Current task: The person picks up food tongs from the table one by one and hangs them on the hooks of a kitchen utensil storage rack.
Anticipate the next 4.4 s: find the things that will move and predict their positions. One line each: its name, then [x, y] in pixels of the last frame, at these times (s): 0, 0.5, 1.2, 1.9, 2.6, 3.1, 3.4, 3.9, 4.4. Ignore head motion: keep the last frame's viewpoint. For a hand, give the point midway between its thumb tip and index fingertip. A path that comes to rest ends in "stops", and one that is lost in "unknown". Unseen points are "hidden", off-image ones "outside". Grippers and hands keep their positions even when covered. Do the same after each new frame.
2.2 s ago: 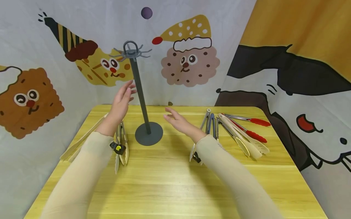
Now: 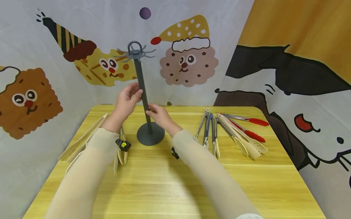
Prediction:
gray utensil rack with hooks: [144, 97] [150, 97] [159, 97] [167, 98] [175, 98] stops
left hand: [142, 87] [149, 87] [158, 87] [168, 88] [175, 88] [177, 88] [177, 89] [164, 78] [165, 44]
right hand: [146, 107] [152, 108] [159, 108] [167, 108] [173, 109] [175, 109] [175, 111] [182, 115] [192, 122]

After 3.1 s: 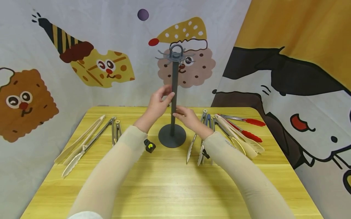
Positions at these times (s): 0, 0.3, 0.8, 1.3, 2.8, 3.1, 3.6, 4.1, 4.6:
beige plastic tongs: [239, 136] [239, 136] [239, 136] [239, 136] [239, 136] [233, 133] [234, 133] [234, 133] [231, 130]
left hand: [175, 89] [175, 90] [162, 79] [164, 45] [182, 54] stops
right hand: [173, 110] [173, 111] [181, 116] [190, 123] [231, 122] [236, 124] [233, 130] stops

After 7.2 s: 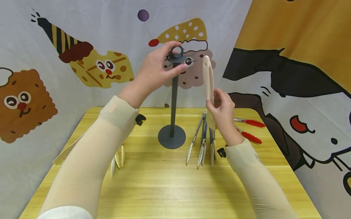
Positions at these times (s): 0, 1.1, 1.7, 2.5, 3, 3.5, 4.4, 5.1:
beige plastic tongs: [210, 95] [205, 89] [204, 88] [195, 86] [191, 86] [189, 87] [179, 98] [179, 98]
right hand: [210, 96] [206, 91] [205, 90] [194, 88] [191, 88] [194, 90] [222, 106] [223, 124]

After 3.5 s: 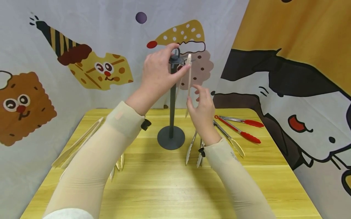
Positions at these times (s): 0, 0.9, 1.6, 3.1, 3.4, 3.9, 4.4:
beige plastic tongs: [186, 88] [173, 99] stops
left hand: [186, 55] [183, 56] [182, 56] [171, 53] [171, 52] [169, 51] [175, 54]
right hand: [192, 91] [220, 106] [221, 124] [221, 135] stops

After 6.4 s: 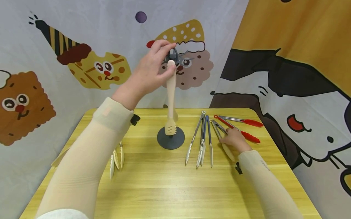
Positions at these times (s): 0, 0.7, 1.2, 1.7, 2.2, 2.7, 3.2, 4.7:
steel tongs with yellow tips: [225, 139] [228, 133] [226, 127] [224, 124] [220, 118] [214, 112] [208, 107] [202, 102]
right hand: [225, 137] [228, 130] [227, 125] [225, 122] [221, 117] [214, 111] [209, 107] [202, 101]

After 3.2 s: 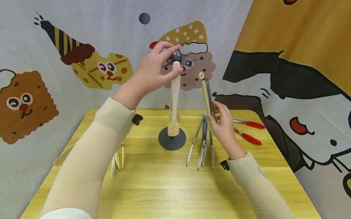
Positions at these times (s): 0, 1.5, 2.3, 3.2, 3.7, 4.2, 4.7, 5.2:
steel tongs with yellow tips: [210, 108] [204, 103] [200, 102] [196, 101] [195, 101] [192, 100] stops
right hand: [211, 108] [205, 102] [200, 102] [197, 101] [195, 100] [193, 99] stops

